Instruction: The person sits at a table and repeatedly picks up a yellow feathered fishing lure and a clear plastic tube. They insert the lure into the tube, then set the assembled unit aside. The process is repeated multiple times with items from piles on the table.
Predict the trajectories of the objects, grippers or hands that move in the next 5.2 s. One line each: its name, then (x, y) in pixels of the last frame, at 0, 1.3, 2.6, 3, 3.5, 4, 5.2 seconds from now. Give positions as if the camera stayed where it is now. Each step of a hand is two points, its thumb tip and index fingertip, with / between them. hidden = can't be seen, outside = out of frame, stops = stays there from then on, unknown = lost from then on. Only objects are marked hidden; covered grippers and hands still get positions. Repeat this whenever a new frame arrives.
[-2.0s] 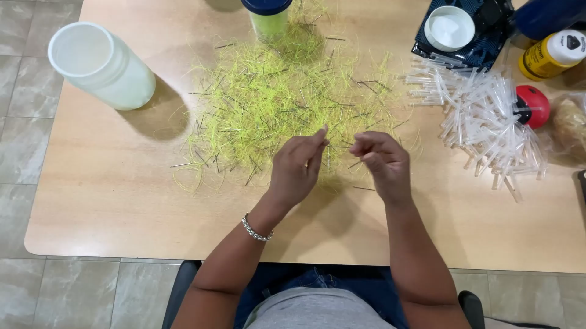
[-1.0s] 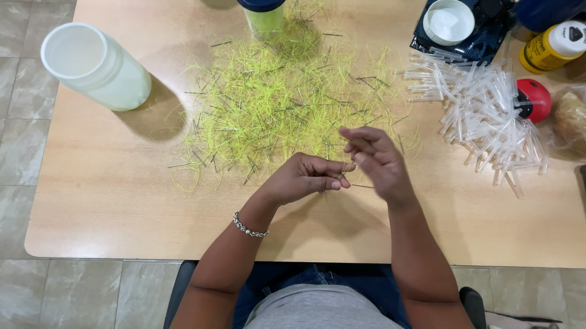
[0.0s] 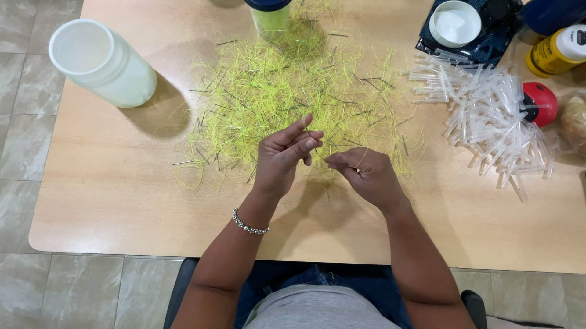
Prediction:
needle lure with yellow thread: (313, 143) (336, 155) (322, 148) (333, 142) (330, 150) (340, 160) (329, 148)
left hand: (313, 143)/(308, 118) (337, 161)/(338, 142) (323, 148)/(323, 126) (333, 151)/(336, 147) (333, 157)/(335, 142) (339, 171)/(346, 153) (329, 151)/(326, 128)
right hand: (330, 161)/(327, 158) (354, 148)/(354, 134) (333, 167)/(337, 168) (362, 181)/(360, 184) (489, 137)/(492, 142) (356, 150)/(353, 146) (336, 157)/(336, 159)

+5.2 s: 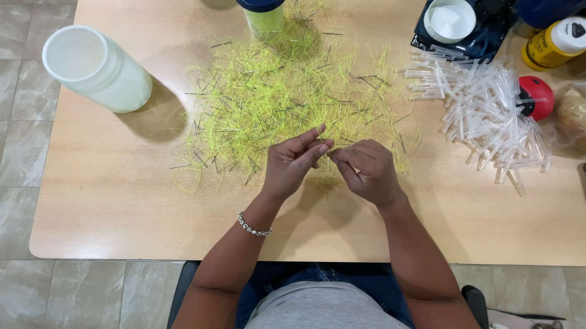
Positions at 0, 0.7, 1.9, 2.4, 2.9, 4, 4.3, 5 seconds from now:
needle lure with yellow thread: (326, 147) (343, 141) (340, 145) (333, 146) (335, 147) (330, 164) stops
left hand: (326, 150)/(323, 127) (332, 154)/(333, 138) (333, 156)/(335, 147) (328, 149)/(327, 135) (332, 154)/(332, 136) (333, 167)/(334, 147) stops
right hand: (333, 156)/(333, 157) (365, 140)/(362, 137) (349, 143)/(349, 143) (338, 152)/(340, 148) (337, 153)/(349, 141) (334, 169)/(334, 163) (334, 168)/(336, 162) (330, 174)/(322, 156)

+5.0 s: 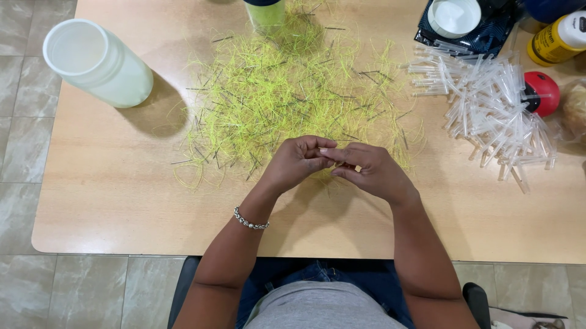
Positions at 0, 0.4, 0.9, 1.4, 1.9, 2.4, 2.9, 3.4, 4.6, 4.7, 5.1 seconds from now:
needle lure with yellow thread: (332, 161) (330, 158) (332, 161) (335, 160) (338, 161) (381, 195) (438, 191) (454, 178) (420, 165) (402, 154) (329, 125)
clear plastic tube: hidden hidden hidden hidden hidden hidden hidden hidden (393, 132) (369, 133) (313, 127)
left hand: (332, 164)/(335, 143) (330, 161)/(332, 141) (332, 167)/(329, 142) (336, 161)/(333, 151) (338, 163)/(336, 162) (374, 198)/(371, 195) (435, 192)/(430, 190) (447, 157)/(438, 159) (379, 139)/(393, 128) (357, 139)/(371, 127) (309, 134)/(318, 121)
right hand: (332, 171)/(325, 152) (331, 164)/(329, 153) (331, 165)/(328, 152) (337, 158)/(337, 155) (340, 163)/(339, 153) (388, 198)/(390, 197) (442, 192)/(441, 192) (464, 180)/(459, 181) (436, 165)/(432, 168) (413, 154)/(412, 157) (340, 122)/(341, 125)

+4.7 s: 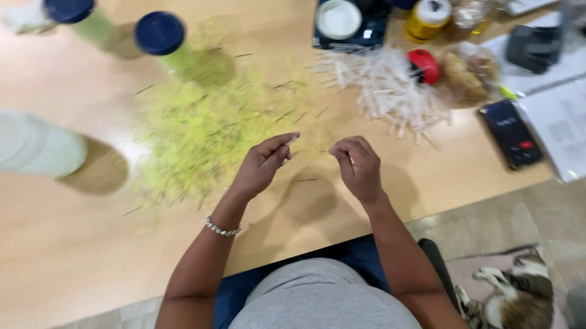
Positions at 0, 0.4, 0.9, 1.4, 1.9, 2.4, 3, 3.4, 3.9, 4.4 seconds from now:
needle lure with yellow thread: (324, 151) (252, 144) (251, 152) (250, 156) (248, 157) (252, 153) (252, 155) (253, 152) (224, 149) hidden
clear plastic tube: (292, 141) (242, 149) (243, 154) (245, 157) (245, 159) (242, 157) (247, 158) (251, 154) (223, 151) hidden
left hand: (283, 148)/(293, 135) (240, 155)/(245, 143) (240, 159)/(245, 147) (245, 159)/(249, 149) (245, 159)/(249, 153) (241, 158)/(244, 148) (248, 159)/(250, 150) (245, 159)/(248, 148) (217, 159)/(222, 145) (23, 134)/(26, 127)
right hand: (332, 148)/(334, 151) (260, 139)/(262, 141) (256, 147)/(259, 148) (252, 153)/(255, 152) (249, 156)/(248, 154) (255, 157)/(253, 142) (256, 154)/(255, 149) (260, 148)/(263, 145) (266, 150)/(260, 144) (288, 128)/(285, 122)

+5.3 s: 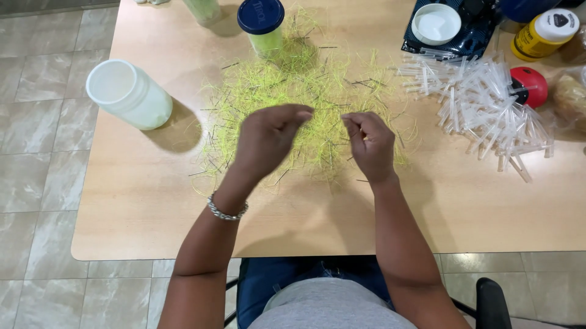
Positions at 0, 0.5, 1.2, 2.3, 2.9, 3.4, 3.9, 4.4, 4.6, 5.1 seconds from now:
needle lure with yellow thread: (337, 116) (345, 123) hidden hidden hidden hidden (382, 147) (335, 139) (342, 141) (347, 137)
left hand: (305, 114)/(315, 112) (351, 169)/(327, 99) (296, 85)/(296, 82) (368, 212)/(382, 203) (218, 96)/(244, 98) (131, 71)/(149, 69) (262, 156)/(280, 121) (334, 152)/(337, 149) (334, 144)/(338, 143) (336, 143)/(344, 138)
right hand: (344, 118)/(343, 118) (351, 123)/(347, 120) outside (441, 203)/(438, 184) (558, 201)/(536, 187) (557, 185)/(534, 178) (405, 123)/(403, 123) (337, 137)/(340, 130) (348, 134)/(345, 129) (353, 125)/(352, 125)

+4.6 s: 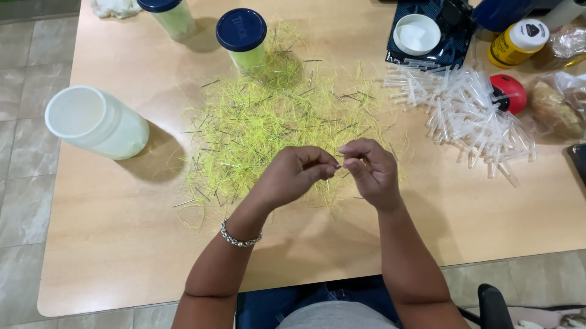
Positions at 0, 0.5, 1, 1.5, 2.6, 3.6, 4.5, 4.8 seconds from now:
needle lure with yellow thread: (341, 165) (346, 161) (345, 162) (327, 149) (346, 163) (313, 129) (304, 133) (330, 154)
left hand: (334, 169)/(337, 168) (336, 169)/(343, 163) (337, 165)/(344, 158) (325, 149)/(326, 126) (334, 178)/(347, 159) (312, 134)/(308, 106) (308, 138)/(308, 119) (331, 164)/(333, 138)
right hand: (346, 158)/(343, 152) (351, 147)/(349, 147) (347, 150)/(346, 147) (332, 152)/(331, 148) (357, 144)/(353, 145) (332, 152)/(327, 154) (474, 127)/(463, 107) (358, 143)/(350, 130)

